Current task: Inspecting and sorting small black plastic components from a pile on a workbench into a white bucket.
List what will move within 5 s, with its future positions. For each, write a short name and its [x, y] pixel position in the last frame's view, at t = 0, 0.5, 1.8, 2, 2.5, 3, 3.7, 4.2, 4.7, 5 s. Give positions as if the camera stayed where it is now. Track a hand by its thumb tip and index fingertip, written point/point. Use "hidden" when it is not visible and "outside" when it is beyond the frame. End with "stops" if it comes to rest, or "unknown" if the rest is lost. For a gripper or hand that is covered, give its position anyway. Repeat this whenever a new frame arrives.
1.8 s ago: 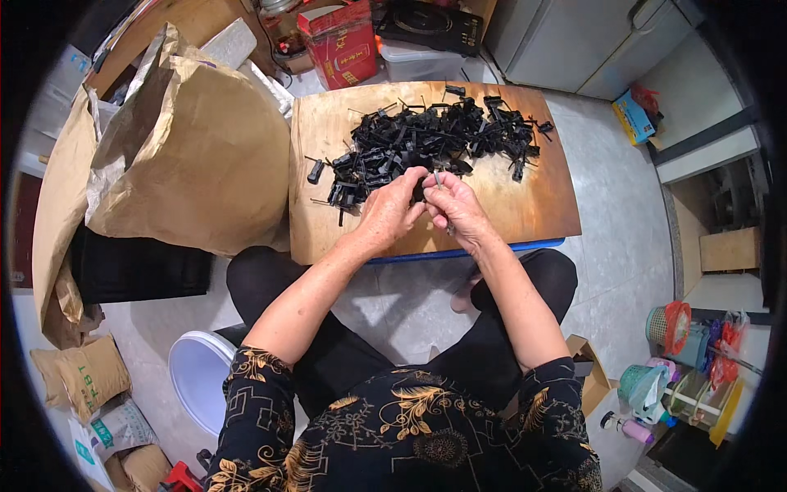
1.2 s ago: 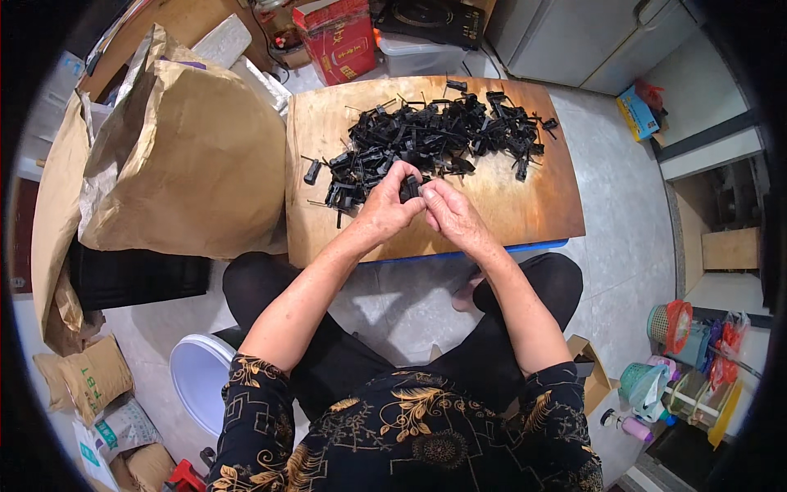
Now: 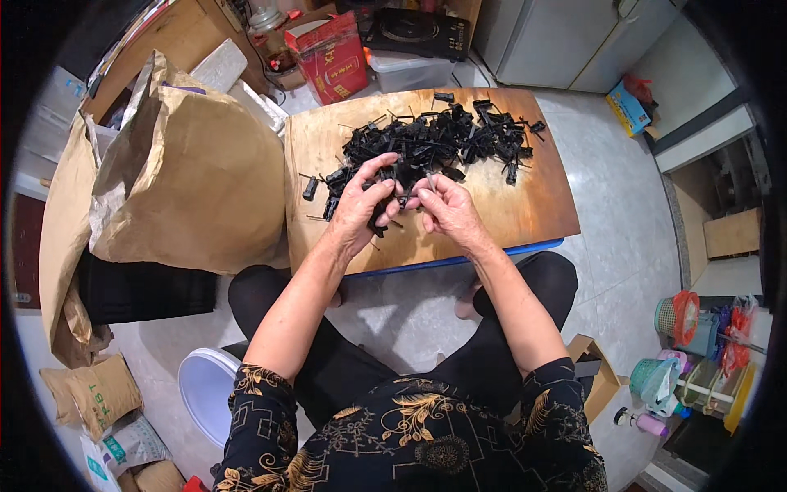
small metal trimming blade: [430, 182] [433, 185] [414, 191] [413, 190] [439, 179] [458, 171] [464, 177] [445, 180] [420, 185] [411, 196]
black plastic component: [387, 176] [408, 203] [410, 185] [409, 184] [391, 195] [158, 330] hidden hidden hidden hidden
black plastic component: [376, 220] [388, 244] hidden hidden hidden [157, 339] hidden hidden hidden hidden
black plastic component: [453, 173] [453, 173] [453, 173] [453, 173] [453, 173] [446, 173] [448, 177] [411, 210] [403, 193] [398, 194]
left hand: [394, 181]/[395, 159] [415, 208]/[427, 189] [410, 196]/[414, 176] [408, 196]/[410, 175] [395, 200]/[399, 179] [166, 341]/[159, 326] [235, 275]/[235, 252] [397, 192]/[421, 195] [407, 203]/[412, 181] [409, 206]/[404, 188]
right hand: [421, 189]/[414, 193] [423, 196]/[413, 196] [416, 191]/[407, 192] [415, 190]/[406, 189] [399, 192]/[390, 193] [452, 179]/[459, 166] [449, 187]/[458, 172] [426, 211]/[417, 190] [426, 194]/[422, 180] [416, 200]/[415, 204]

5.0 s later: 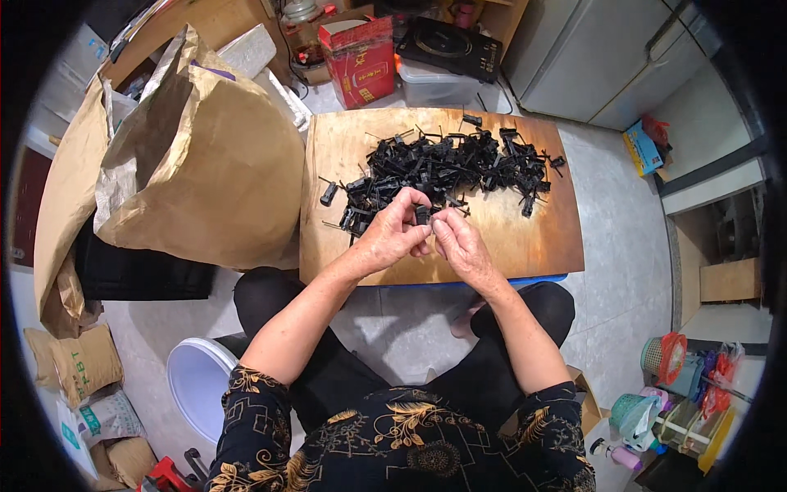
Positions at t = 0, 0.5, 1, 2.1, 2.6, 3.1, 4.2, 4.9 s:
small metal trimming blade: [433, 218] [425, 219] hidden [450, 213] [436, 219] [429, 214] hidden hidden
black plastic component: [422, 215] [418, 218] [414, 207] [433, 225] [433, 212] [429, 206] [421, 194] [408, 245]
black plastic component: [528, 205] [528, 205] [528, 205] [528, 205] [528, 205] [528, 205] [525, 201] [454, 206]
left hand: [430, 228]/[427, 209] [424, 231]/[422, 213] [423, 212]/[418, 194] [434, 233]/[444, 213] [429, 220]/[438, 201] [424, 215]/[431, 197] [421, 203]/[428, 180] [428, 204]/[441, 212]
right hand: [438, 223]/[435, 227] [428, 225]/[426, 233] [427, 211]/[423, 212] [444, 218]/[436, 218] [440, 219]/[428, 212] [431, 216]/[422, 207] [517, 205]/[535, 205] [460, 213]/[460, 197]

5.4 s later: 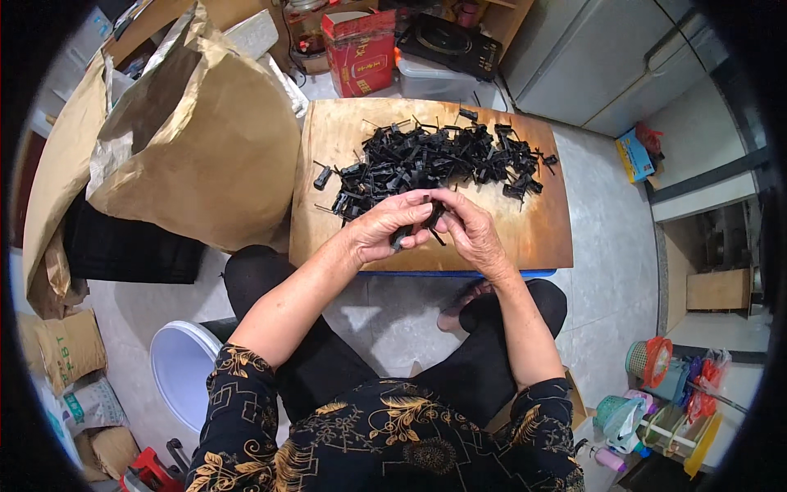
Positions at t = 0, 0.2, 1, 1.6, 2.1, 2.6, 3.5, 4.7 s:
small metal trimming blade: hidden [441, 200] [417, 200] hidden hidden hidden [441, 190] [427, 199]
black plastic component: [400, 236] [395, 233] [391, 227] [388, 224] hidden hidden [382, 216] hidden
black plastic component: [434, 214] [425, 194] [411, 195] [412, 182] [419, 201] [416, 206] [406, 189] [425, 195]
left hand: [432, 204]/[445, 200] [428, 205]/[431, 186] [416, 208]/[411, 191] [416, 190]/[409, 173] [427, 213]/[420, 195] [423, 220]/[415, 201] [400, 185]/[406, 171] [418, 202]/[422, 183]
right hand: [448, 214]/[436, 192] [445, 202]/[442, 195] [421, 206]/[418, 210] [427, 194]/[415, 194] [429, 204]/[422, 209] [424, 214]/[421, 216] [429, 196]/[425, 196] [433, 198]/[417, 191]

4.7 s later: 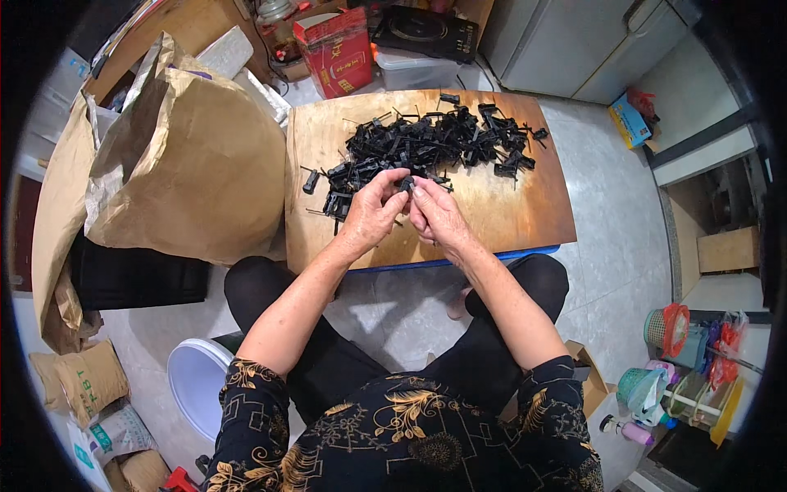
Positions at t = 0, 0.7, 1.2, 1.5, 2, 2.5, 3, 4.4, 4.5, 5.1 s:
small metal trimming blade: [414, 188] [473, 181] [502, 178] [515, 177] [524, 169] [450, 212] [416, 214] hidden hidden hidden
black plastic component: [407, 184] [404, 189] [389, 174] [359, 183] [181, 361] hidden hidden hidden hidden hidden
black plastic component: [505, 170] [505, 170] [505, 170] [505, 170] [525, 168] [432, 213] [394, 224] [387, 208] [388, 207] [397, 237]
left hand: [406, 193]/[408, 174] [405, 198]/[408, 173] [392, 184]/[391, 157] [376, 182]/[368, 158] [186, 362]/[183, 356] [249, 293]/[225, 265] [413, 231]/[400, 190] [395, 219]/[391, 200] [396, 217]/[391, 198] [399, 218]/[416, 195]
right hand: [420, 186]/[405, 182] [413, 191]/[401, 181] [440, 173]/[442, 162] [509, 182]/[522, 176] [515, 169]/[513, 173] [450, 193]/[450, 199] [414, 215]/[417, 226] [398, 215]/[398, 217] [399, 213]/[398, 215] [415, 211]/[407, 203]

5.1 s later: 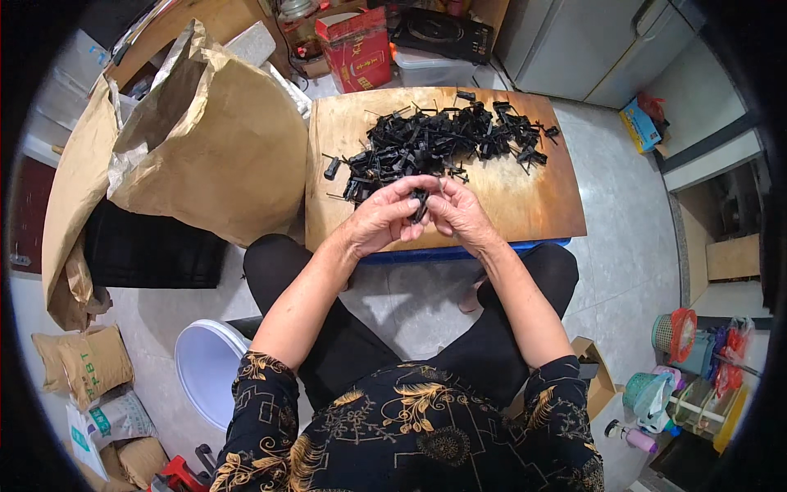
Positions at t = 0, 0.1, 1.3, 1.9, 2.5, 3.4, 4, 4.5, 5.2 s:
small metal trimming blade: hidden hidden [418, 190] [445, 176] [468, 165] [437, 186] [423, 189] stops
black plastic component: [418, 205] [420, 214] [415, 180] [404, 185] [387, 204] [393, 220] hidden hidden hidden
black plastic component: hidden hidden hidden hidden [463, 158] [412, 171] [404, 173] [416, 184] [417, 185]
left hand: [418, 199]/[433, 180] [419, 208]/[438, 190] [416, 195]/[420, 177] [407, 195]/[413, 174] [396, 179]/[398, 179] [414, 180]/[418, 163] [409, 183]/[403, 160] [419, 197]/[420, 175] [417, 197]/[419, 175]
right hand: [432, 195]/[424, 188] [429, 206]/[415, 194] [422, 189]/[414, 182] [413, 188]/[406, 181] [460, 168]/[464, 179] [429, 188]/[424, 193] [429, 190]/[421, 181] [427, 190]/[421, 178] [422, 185]/[416, 177]

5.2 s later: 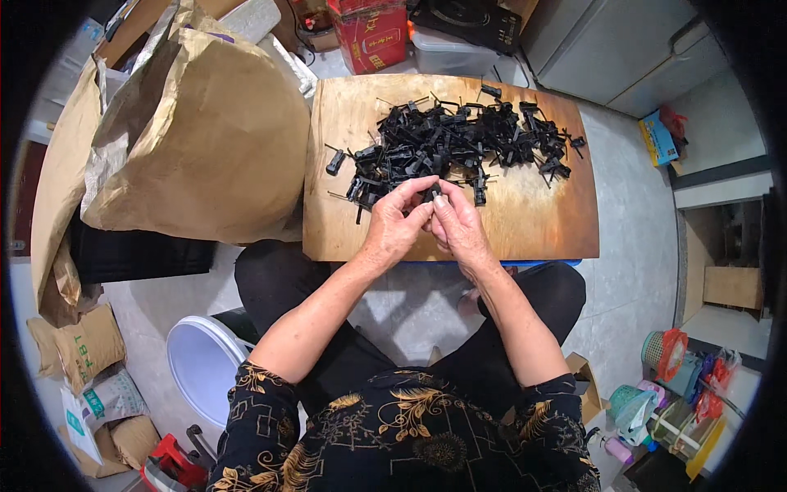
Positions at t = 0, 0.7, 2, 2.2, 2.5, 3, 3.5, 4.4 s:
small metal trimming blade: [437, 197] [428, 195] [452, 205] [439, 201] [430, 203] [424, 203] [443, 191] [469, 173]
black plastic component: [432, 193] [422, 192] [431, 215] [426, 205] [419, 205] [413, 202] [411, 201] [169, 334]
left hand: [431, 208]/[435, 182] [421, 200]/[426, 177] [440, 234]/[443, 203] [438, 222]/[435, 198] [433, 218]/[428, 199] [426, 216]/[422, 199] [414, 213]/[412, 191] [189, 331]/[184, 324]
right hand: [438, 196]/[431, 183] [429, 196]/[423, 181] [436, 216]/[439, 220] [439, 209]/[437, 221] [433, 209]/[429, 220] [427, 209]/[423, 215] [419, 208]/[417, 209] [470, 190]/[487, 186]

